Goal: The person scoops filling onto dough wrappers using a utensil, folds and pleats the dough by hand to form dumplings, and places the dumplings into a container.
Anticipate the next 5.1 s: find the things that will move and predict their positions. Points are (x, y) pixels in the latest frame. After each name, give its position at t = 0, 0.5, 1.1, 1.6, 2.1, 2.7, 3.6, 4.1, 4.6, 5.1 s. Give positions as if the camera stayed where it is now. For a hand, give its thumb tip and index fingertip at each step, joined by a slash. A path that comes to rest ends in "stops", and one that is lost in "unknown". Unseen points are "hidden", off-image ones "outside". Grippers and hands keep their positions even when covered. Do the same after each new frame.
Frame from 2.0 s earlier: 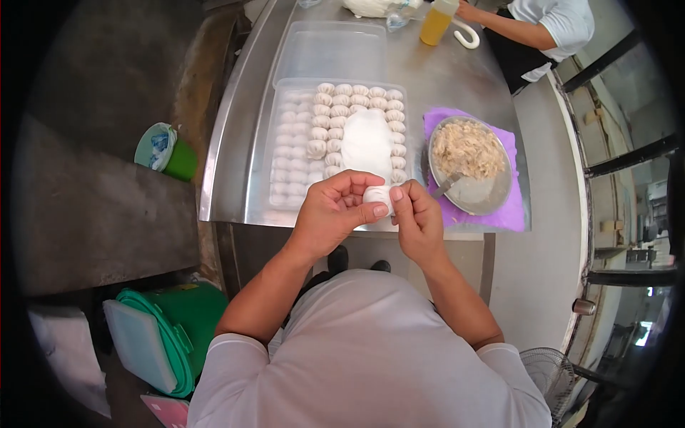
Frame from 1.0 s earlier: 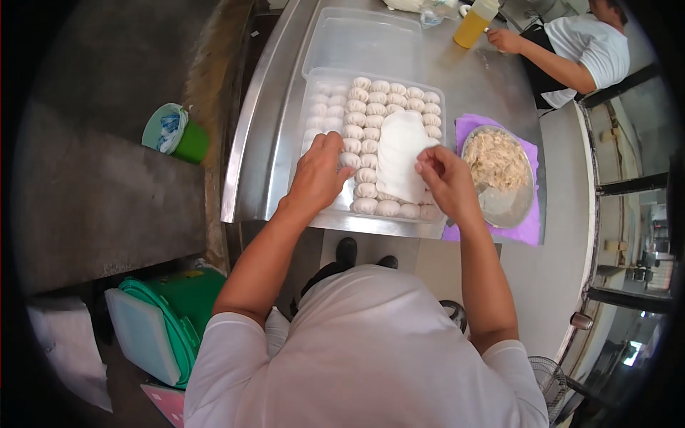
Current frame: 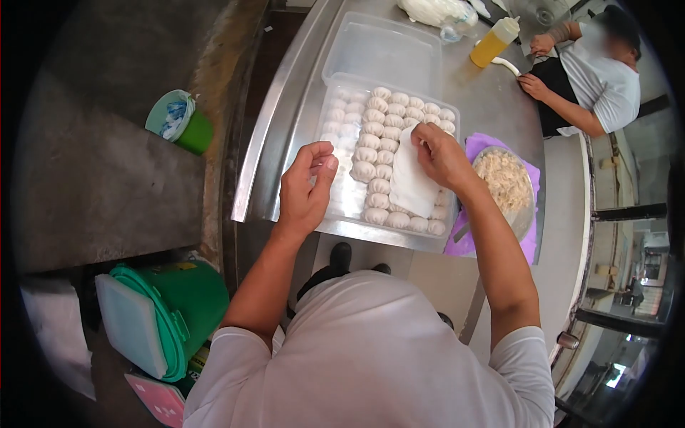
white dough wrapper / dumpling: hidden (429, 135) (484, 215) (519, 262) (525, 264) (526, 262) (522, 258) (524, 251) (525, 246) (528, 251)
flat metal spatula: (462, 231) (462, 231) (482, 221) (492, 216) (508, 225) (502, 218) (513, 219) (511, 244) (521, 248) (528, 252)
left hand: (333, 159)/(329, 147) (327, 159)/(325, 150) (490, 209)/(487, 195) (481, 240)/(489, 220) (495, 237)/(504, 225) (494, 231)/(501, 222) (498, 225)/(505, 219) (499, 255)/(505, 243) (505, 257)/(516, 246) (512, 260)/(525, 250)
right hand: (421, 151)/(419, 148) (433, 133)/(437, 123) (504, 204)/(498, 195) (536, 255)/(523, 247) (540, 260)/(530, 253) (541, 257)/(530, 250) (536, 251)/(526, 244) (539, 245)/(528, 236) (540, 242)/(529, 232) (543, 247)/(531, 238)

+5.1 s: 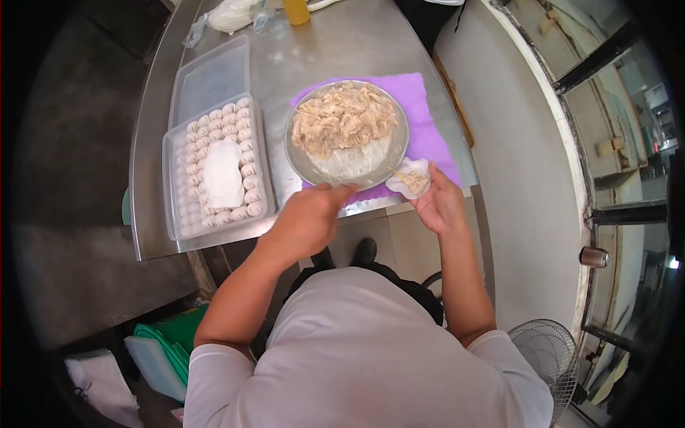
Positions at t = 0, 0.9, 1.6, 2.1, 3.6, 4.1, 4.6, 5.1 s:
white dough wrapper / dumpling: (410, 179) (395, 176) (399, 167) (393, 178) (193, 339) (169, 351) stops
flat metal spatula: (366, 185) (372, 190) (348, 187) (329, 172) (312, 183) stops
left hand: (332, 208)/(356, 187) (326, 222)/(352, 194) (315, 221)/(329, 198) (302, 201)/(317, 182) (218, 349)/(186, 325) (190, 360)/(168, 341) (184, 368)/(160, 348) (187, 367)/(167, 348)
right hand: (432, 163)/(411, 160) (419, 156)/(393, 155) (427, 149)/(401, 145) (406, 162)/(388, 158) (211, 346)/(190, 310) (175, 356)/(168, 349) (178, 358)/(168, 354) (177, 357)/(166, 354)

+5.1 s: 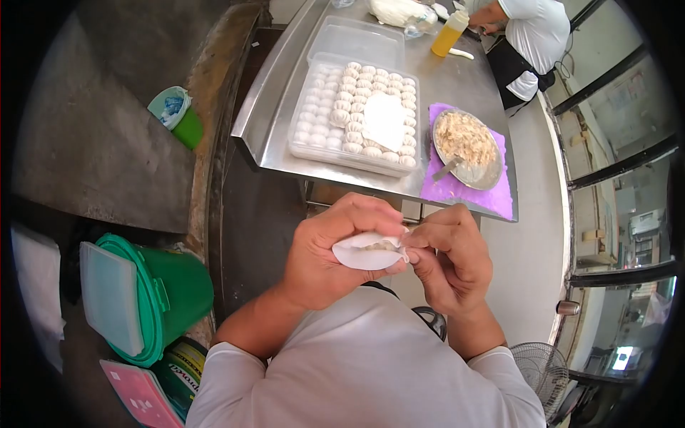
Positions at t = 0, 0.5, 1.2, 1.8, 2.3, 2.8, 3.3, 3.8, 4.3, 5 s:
white dough wrapper / dumpling: (369, 250) (377, 242) (463, 232) (561, 221) (567, 221) (570, 214) (549, 206) (535, 206) (475, 180) (340, 127)
left hand: (403, 272)/(398, 232) (397, 261)/(398, 225) (464, 254)/(466, 221) (561, 223)/(561, 208) (565, 220)/(568, 211) (572, 204)/(568, 204) (551, 206)/(548, 196) (540, 209)/(536, 193) (481, 183)/(475, 166) (334, 131)/(340, 117)
right hand: (407, 249)/(409, 237) (405, 246)/(408, 235) (474, 241)/(480, 231) (559, 226)/(561, 221) (567, 221)/(567, 216) (570, 218)/(573, 214) (556, 209)/(551, 211) (541, 202)/(534, 212) (490, 172)/(477, 180) (452, 182)/(446, 187)

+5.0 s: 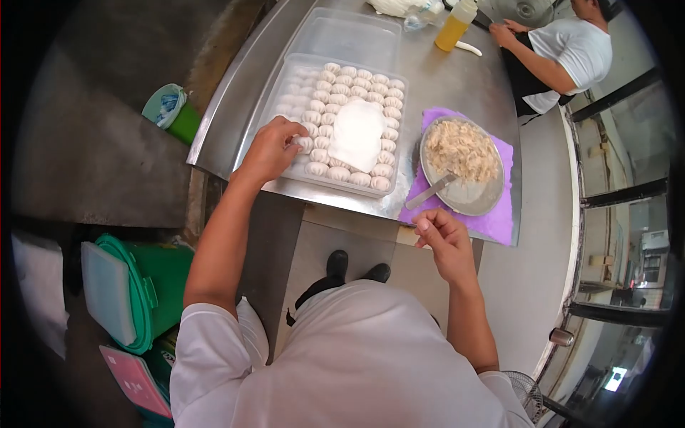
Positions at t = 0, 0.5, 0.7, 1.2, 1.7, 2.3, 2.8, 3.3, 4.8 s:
white dough wrapper / dumpling: hidden hidden hidden hidden hidden (363, 111) (373, 107) (424, 116) (499, 232)
flat metal spatula: (430, 192) (430, 192) (430, 192) (430, 192) (430, 192) (430, 192) (430, 192) (430, 192) (465, 183)
stack of white dough wrappers: (356, 135) (356, 135) (356, 135) (355, 144) (354, 143) (358, 141) (360, 141) (370, 136) (403, 141)
left hand: (296, 149)/(303, 133) (302, 149)/(296, 129) (303, 145)/(293, 124) (311, 132)/(305, 123) (330, 129)/(322, 115) (353, 130)/(356, 124) (356, 129)/(361, 123) (378, 119)/(365, 101) (463, 192)/(471, 182)
right hand: (421, 219)/(415, 223) (379, 145)/(378, 139) (362, 119)/(349, 111) (356, 120)/(345, 116) (358, 118)/(344, 113) (362, 125)/(368, 116) (373, 120)/(374, 114) (453, 109)/(443, 99) (515, 225)/(504, 218)

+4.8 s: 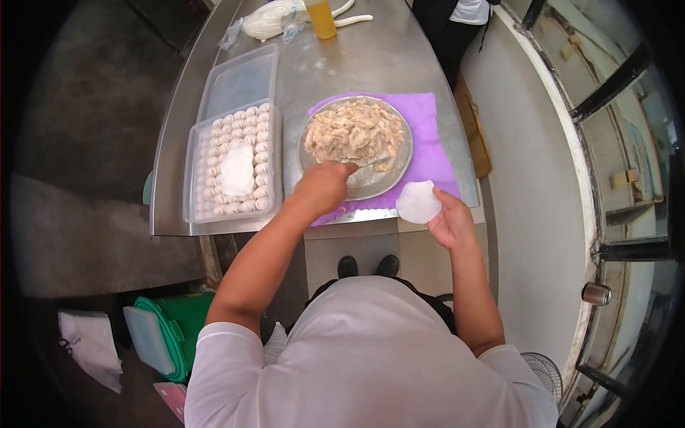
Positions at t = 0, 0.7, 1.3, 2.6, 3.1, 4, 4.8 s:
white dough wrapper / dumpling: (418, 202) (413, 195) (409, 189) (412, 190) (407, 198) (332, 218) (228, 282)
flat metal spatula: (363, 164) (348, 174) (387, 199) (379, 196) (374, 201) (330, 187) (330, 187)
left hand: (336, 180)/(352, 164) (320, 192)/(334, 178) (348, 217)/(373, 197) (340, 217)/(360, 200) (339, 218)/(361, 206) (312, 221)/(324, 211) (240, 297)/(238, 262)
right hand: (438, 187)/(423, 183) (431, 182)/(416, 179) (432, 174)/(414, 172) (430, 172)/(411, 171) (429, 180)/(410, 179) (340, 242)/(344, 202) (238, 293)/(236, 261)

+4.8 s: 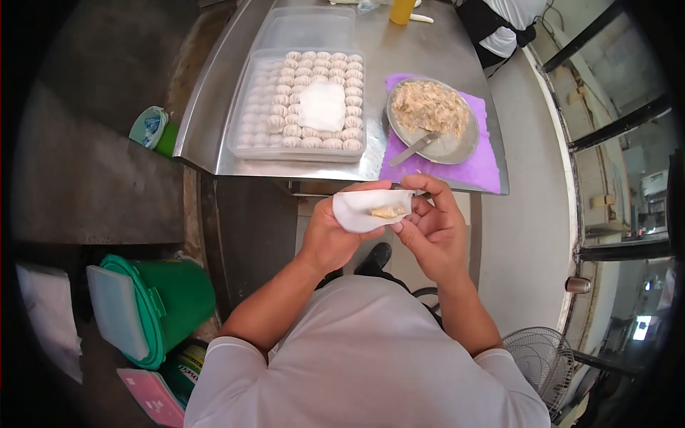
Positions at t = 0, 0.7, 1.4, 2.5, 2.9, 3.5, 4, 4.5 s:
white dough wrapper / dumpling: (371, 209) (356, 211) (469, 205) (517, 166) (529, 166) (568, 194) (574, 197) (576, 194)
left hand: (385, 229)/(386, 186) (380, 220)/(378, 192) (488, 222)/(486, 194) (522, 186)/(526, 167) (532, 180)/(535, 166) (567, 197)/(569, 186) (571, 199)/(572, 189) (573, 193)/(575, 185)
right hand: (398, 220)/(411, 177) (394, 227)/(403, 201) (499, 209)/(502, 194) (531, 178)/(534, 170) (537, 181)/(539, 175) (569, 202)/(571, 195) (578, 201)/(579, 196) (580, 196)/(579, 192)

